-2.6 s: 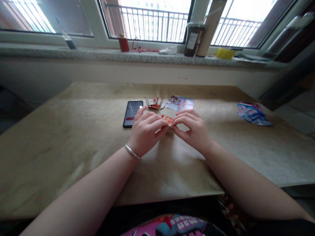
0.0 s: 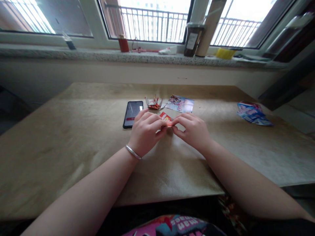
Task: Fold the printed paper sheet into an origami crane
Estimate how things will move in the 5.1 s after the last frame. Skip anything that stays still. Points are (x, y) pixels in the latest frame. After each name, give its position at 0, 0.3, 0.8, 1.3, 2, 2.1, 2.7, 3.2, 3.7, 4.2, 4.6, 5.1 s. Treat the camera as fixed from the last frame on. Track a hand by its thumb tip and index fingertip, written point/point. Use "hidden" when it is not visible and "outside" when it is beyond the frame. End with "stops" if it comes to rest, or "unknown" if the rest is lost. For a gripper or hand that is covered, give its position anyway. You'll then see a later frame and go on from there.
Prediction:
left hand: (167, 126)/(166, 127) (167, 126)/(166, 127) (167, 126)/(166, 127) (155, 118)/(158, 116) (162, 121)/(164, 119) (162, 120)/(164, 118) (161, 125)/(167, 120) (162, 126)/(168, 114) (159, 125)/(158, 126) (161, 128)/(157, 131) (162, 133)/(163, 134) (163, 137)/(170, 134)
right hand: (174, 126)/(173, 127) (175, 126)/(174, 126) (174, 126)/(174, 126) (178, 121)/(177, 122) (173, 127)/(173, 128) (173, 127)/(173, 128) (171, 127)/(171, 125) (176, 124)/(171, 114) (175, 129)/(174, 130) (175, 133)/(174, 135) (178, 128)/(173, 128) (175, 127)/(172, 127)

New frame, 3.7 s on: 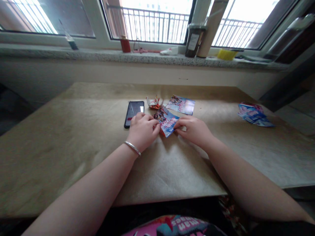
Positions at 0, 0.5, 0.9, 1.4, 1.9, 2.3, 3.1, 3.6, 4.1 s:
left hand: (160, 125)/(160, 126) (162, 128)/(158, 131) (164, 133)/(165, 133) (164, 137)/(171, 134) (164, 137)/(172, 135) (164, 138)/(172, 137) (166, 141)/(172, 135) (166, 141)/(172, 134) (166, 141)/(171, 133)
right hand: (176, 129)/(175, 130) (177, 133)/(175, 135) (179, 128)/(174, 128) (176, 128)/(173, 127) (176, 123)/(174, 121) (176, 121)/(176, 121) (177, 120)/(177, 121) (176, 122)/(179, 115) (178, 125)/(180, 125)

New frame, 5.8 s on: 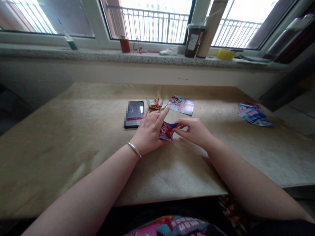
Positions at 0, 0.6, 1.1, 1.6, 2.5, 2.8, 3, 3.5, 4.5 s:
partly folded printed paper sheet: (166, 130) (164, 129) (166, 126) (166, 123) (168, 120) stops
left hand: (169, 139)/(168, 109) (170, 134)/(169, 116) (173, 133)/(169, 121) (169, 126)/(169, 122) (170, 125)/(169, 123) (169, 123)/(167, 124) (169, 123)/(166, 123) (164, 121)/(165, 120) (168, 124)/(167, 125)
right hand: (174, 130)/(172, 130) (174, 128)/(169, 128) (171, 131)/(169, 128) (174, 126)/(172, 124) (176, 125)/(175, 126) stops

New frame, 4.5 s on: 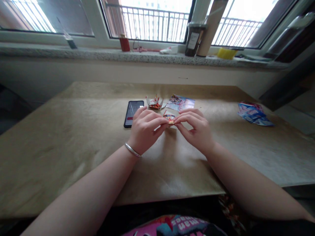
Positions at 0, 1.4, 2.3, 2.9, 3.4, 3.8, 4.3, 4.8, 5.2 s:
left hand: (168, 123)/(167, 124) (170, 126)/(169, 127) (169, 125)/(168, 127) (168, 125)/(168, 127) (168, 125)/(167, 127) (169, 125)/(166, 126) (169, 125)/(166, 127) (158, 118)/(158, 109) (162, 118)/(162, 114)

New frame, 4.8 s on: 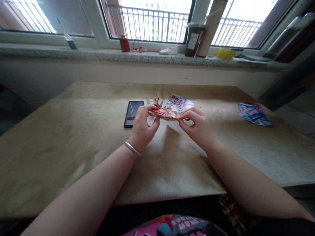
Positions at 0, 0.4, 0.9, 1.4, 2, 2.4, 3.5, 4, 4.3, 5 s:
partly folded printed paper sheet: (165, 115) (167, 115) (168, 119) (166, 123) (167, 126) stops
left hand: (158, 118)/(158, 109) (162, 118)/(162, 114) (163, 125)/(169, 115) (161, 124)/(157, 128) (166, 136)/(168, 135) (167, 138)/(170, 137) (170, 145)/(175, 136) (170, 145)/(173, 135) (170, 142)/(172, 134) (168, 141)/(172, 135)
right hand: (181, 120)/(179, 122) (175, 124)/(174, 125) (178, 122)/(175, 114) (177, 132)/(176, 132) (180, 134)/(176, 132) (178, 131)/(175, 131) (176, 123)/(176, 123) (176, 122)/(176, 122) (177, 121)/(176, 115) (176, 123)/(176, 119)

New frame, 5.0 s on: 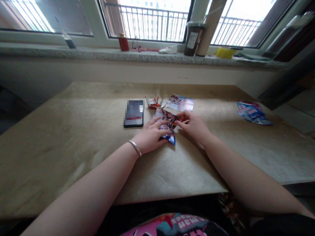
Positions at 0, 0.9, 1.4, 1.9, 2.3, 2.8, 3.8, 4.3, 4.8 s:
partly folded printed paper sheet: (166, 125) (168, 127) (166, 127) (164, 120) (163, 123) (162, 122) (164, 121) (165, 117) (167, 118)
left hand: (168, 140)/(172, 134) (168, 137)/(171, 110) (167, 133)/(171, 110) (168, 126)/(166, 111) (169, 125)/(167, 120) (169, 123)/(166, 123) (169, 123)/(166, 121) (165, 120)/(165, 121) (168, 124)/(169, 124)
right hand: (175, 122)/(175, 118) (174, 124)/(176, 120) (173, 126)/(174, 123) (172, 126)/(172, 122) (175, 122)/(173, 121) (173, 124)/(172, 123) (175, 123)/(173, 124) (177, 121)/(175, 121) (175, 125)/(174, 126)

